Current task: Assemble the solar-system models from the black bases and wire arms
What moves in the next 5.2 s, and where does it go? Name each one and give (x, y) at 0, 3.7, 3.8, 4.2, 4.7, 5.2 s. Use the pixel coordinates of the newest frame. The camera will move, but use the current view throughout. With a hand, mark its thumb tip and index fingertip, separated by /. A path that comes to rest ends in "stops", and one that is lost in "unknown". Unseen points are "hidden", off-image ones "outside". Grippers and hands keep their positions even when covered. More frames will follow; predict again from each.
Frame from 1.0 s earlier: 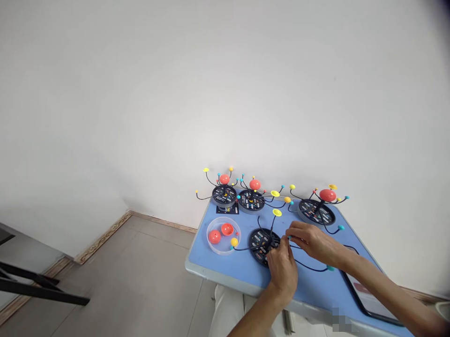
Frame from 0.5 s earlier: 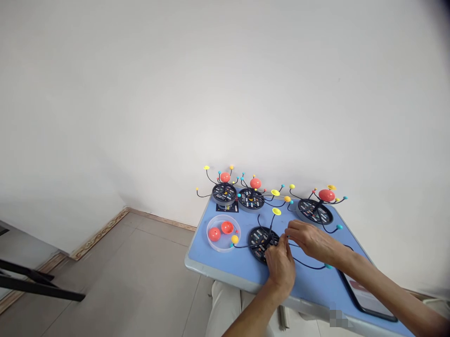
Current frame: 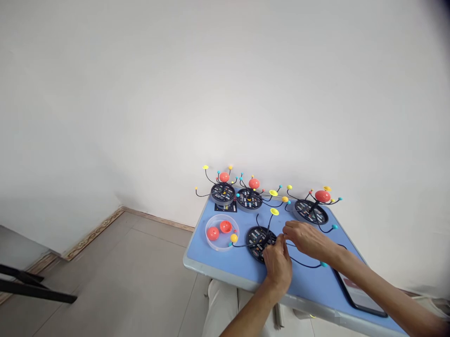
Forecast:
small blue planet bead: hidden hidden (288, 287) (269, 213) (259, 213) (256, 213)
left hand: (280, 243)/(286, 235) (279, 322)/(278, 285) (261, 275)/(260, 249) (250, 218)/(253, 215) (262, 220)/(260, 224) (264, 218)/(258, 225)

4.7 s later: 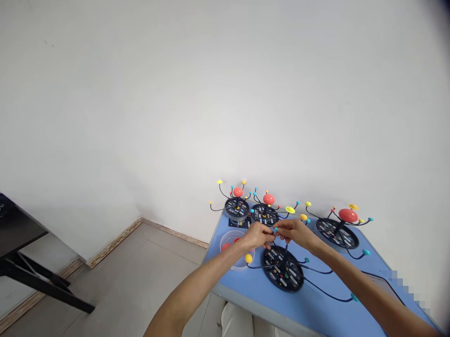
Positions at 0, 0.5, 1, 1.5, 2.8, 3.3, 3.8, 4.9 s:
right hand: (274, 231)/(273, 232) (272, 232)/(272, 233) (273, 232)/(272, 234) (274, 229)/(271, 237) (284, 233)/(276, 240) (283, 233)/(277, 241) (287, 234)/(277, 241) (285, 232)/(281, 233)

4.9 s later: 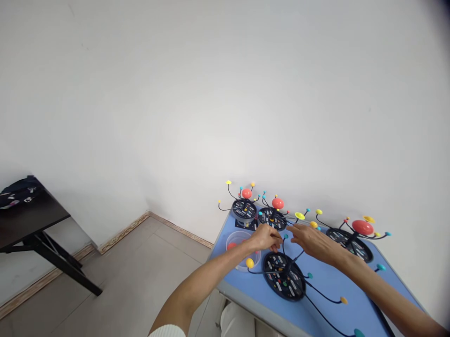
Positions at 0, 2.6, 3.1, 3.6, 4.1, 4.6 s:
small red planet bead: hidden hidden (258, 252) (301, 321) outside outside
left hand: (284, 243)/(284, 246) (255, 249)/(253, 252) (258, 250)/(255, 251) (301, 319)/(303, 322) outside outside

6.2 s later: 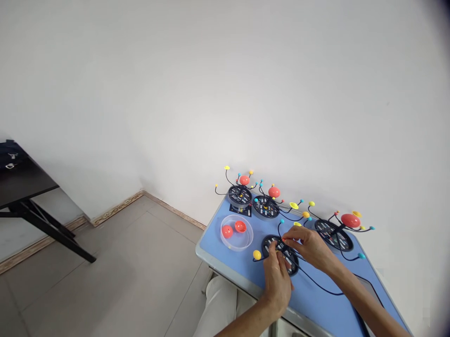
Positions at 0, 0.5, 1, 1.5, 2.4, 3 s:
left hand: (281, 248)/(278, 241) (284, 246)/(285, 245) (279, 241)/(286, 248) stops

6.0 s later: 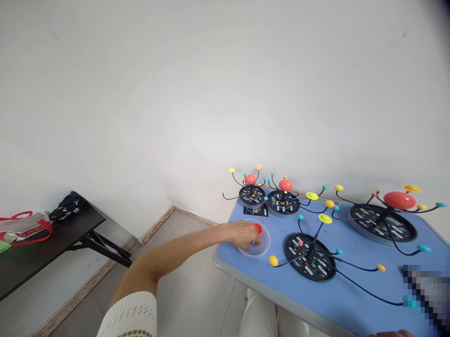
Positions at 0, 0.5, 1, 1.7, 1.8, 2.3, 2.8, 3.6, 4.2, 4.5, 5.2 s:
small yellow planet bead: hidden (254, 243) (284, 288) outside (354, 336) (340, 272) (326, 258) (320, 255) hidden hidden hidden
left hand: (249, 247)/(253, 247) (252, 244)/(251, 246) (284, 281)/(283, 281) (339, 336)/outside (339, 323)/(341, 330) (315, 263)/(313, 245) (320, 257)/(322, 249) (315, 256)/(332, 254) (317, 257)/(333, 255) (317, 255)/(335, 259) (317, 253)/(338, 269)

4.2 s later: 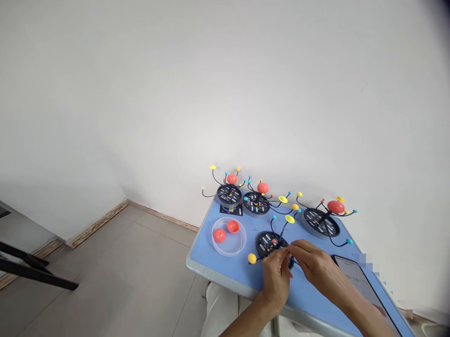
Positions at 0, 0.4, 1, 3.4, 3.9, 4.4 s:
red sun half-shell: (219, 236) (219, 236) (219, 236) (219, 236) (226, 234) outside
left hand: (287, 253)/(297, 250) (287, 251)/(298, 254) (289, 249)/(300, 262) (234, 254)/(237, 243) (231, 234)/(230, 226) outside/(293, 331)

